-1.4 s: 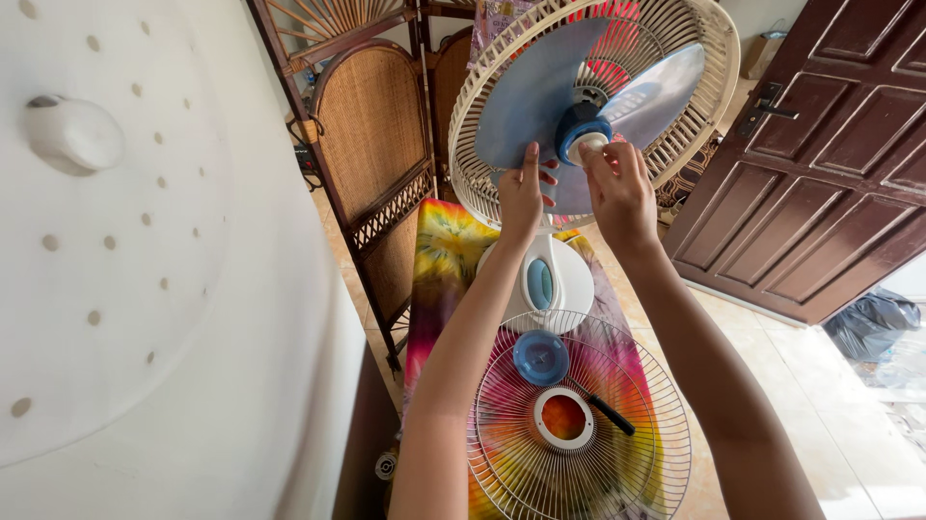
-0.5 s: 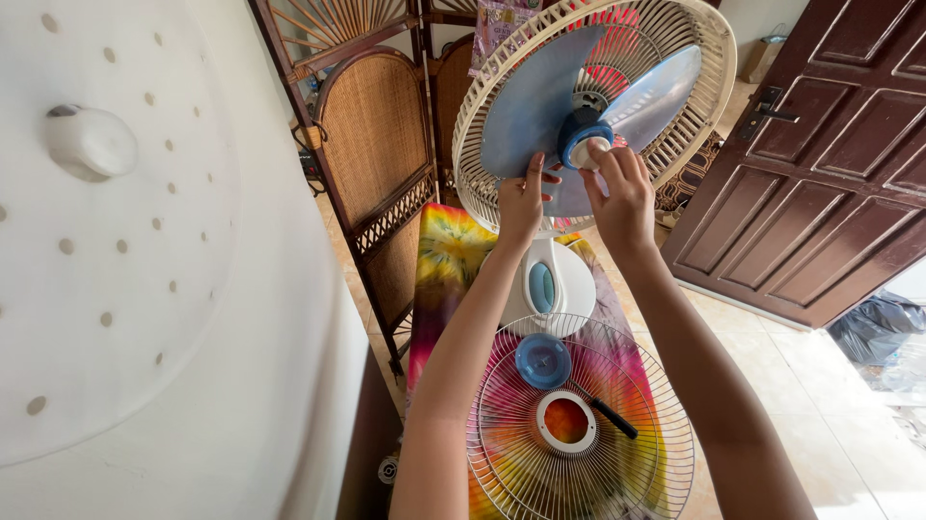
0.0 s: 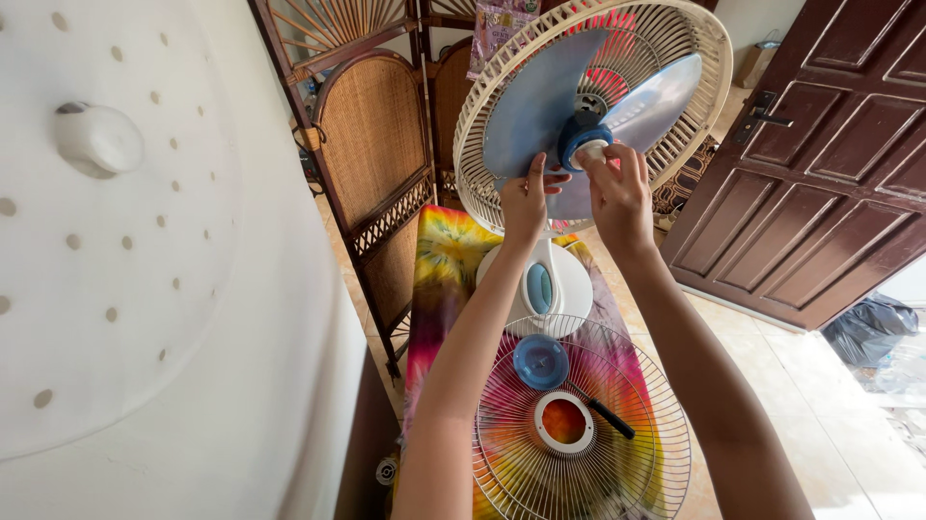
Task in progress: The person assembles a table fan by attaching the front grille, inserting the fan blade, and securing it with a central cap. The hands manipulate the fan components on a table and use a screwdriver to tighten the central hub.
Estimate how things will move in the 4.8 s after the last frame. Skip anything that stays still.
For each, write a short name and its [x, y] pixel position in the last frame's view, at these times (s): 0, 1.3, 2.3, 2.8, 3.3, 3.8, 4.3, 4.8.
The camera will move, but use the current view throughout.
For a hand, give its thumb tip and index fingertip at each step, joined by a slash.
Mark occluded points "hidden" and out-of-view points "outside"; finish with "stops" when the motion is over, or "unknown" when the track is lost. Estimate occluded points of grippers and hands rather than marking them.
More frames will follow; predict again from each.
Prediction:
white round blade cap nut: [590, 155] [617, 160] hidden hidden hidden hidden [600, 159] [594, 161]
left hand: [541, 156]/[561, 170] [552, 161]/[552, 161] [548, 182]/[570, 233] [559, 186]/[555, 167] [593, 191]/[591, 168] [574, 172]/[567, 125] stops
right hand: [594, 170]/[580, 154] [613, 177]/[627, 156] [640, 162]/[632, 114] [617, 187]/[612, 156] [606, 170]/[593, 126] [603, 176]/[605, 133] [598, 176]/[619, 155] [590, 176]/[605, 157]

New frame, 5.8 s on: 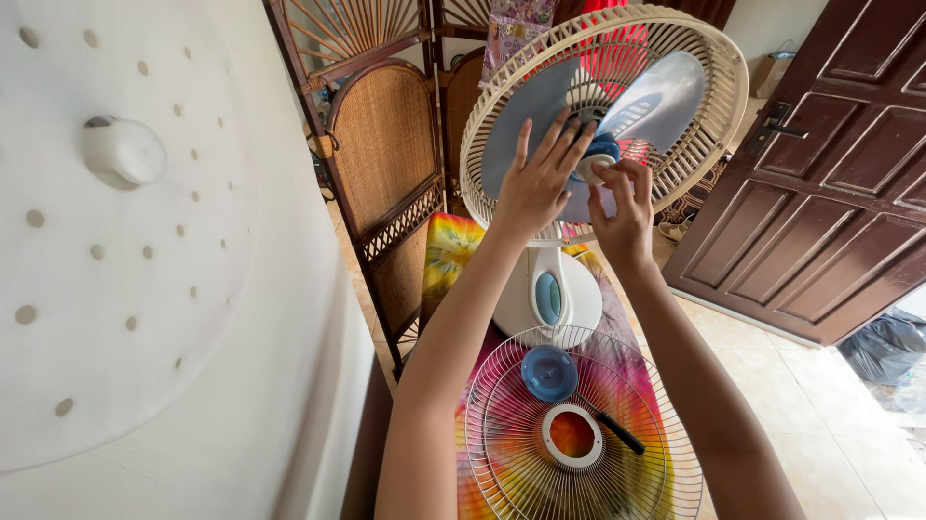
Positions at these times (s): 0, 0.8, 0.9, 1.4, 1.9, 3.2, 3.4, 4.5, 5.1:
right hand: [594, 188]/[597, 167] [601, 162]/[614, 188] [606, 159]/[608, 188] [597, 170]/[607, 164] [583, 178]/[610, 173] [593, 183]/[600, 166] [603, 185]/[591, 170] [585, 191]/[599, 159] [592, 190]/[590, 165]

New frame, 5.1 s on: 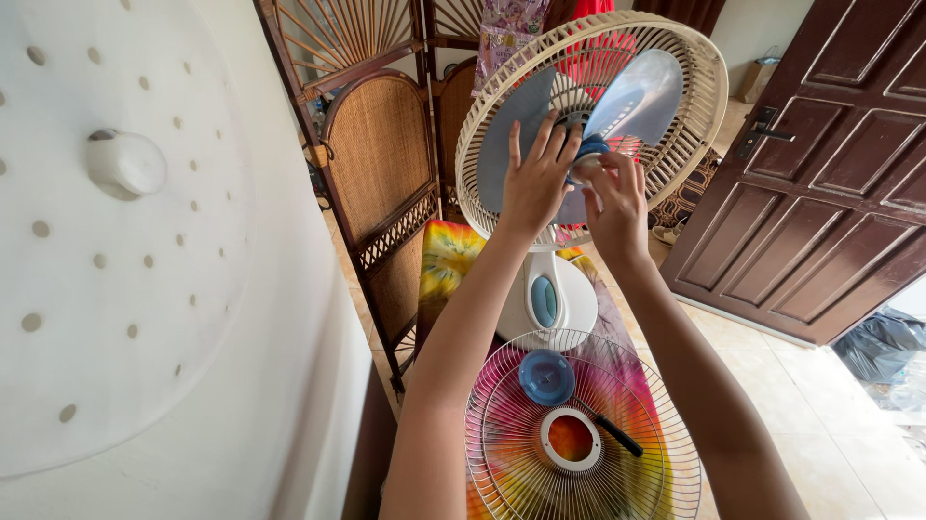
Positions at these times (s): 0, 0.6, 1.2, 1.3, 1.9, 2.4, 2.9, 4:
white round blade cap nut: [586, 169] [590, 169] [589, 169] [590, 169] [588, 168] [654, 248] [669, 343] hidden
left hand: [571, 183]/[578, 125] [571, 187]/[579, 127] [570, 186]/[580, 126] [571, 186]/[579, 125] [569, 183]/[578, 126] [568, 193]/[568, 127] [617, 289]/[600, 239] [552, 347]/[569, 319]
right hand: [587, 192]/[584, 167] [592, 171]/[606, 195] [582, 163]/[604, 203] [582, 178]/[609, 202] [595, 159]/[589, 196] [685, 234]/[632, 257] [681, 327]/[663, 359] [608, 412]/[618, 388]

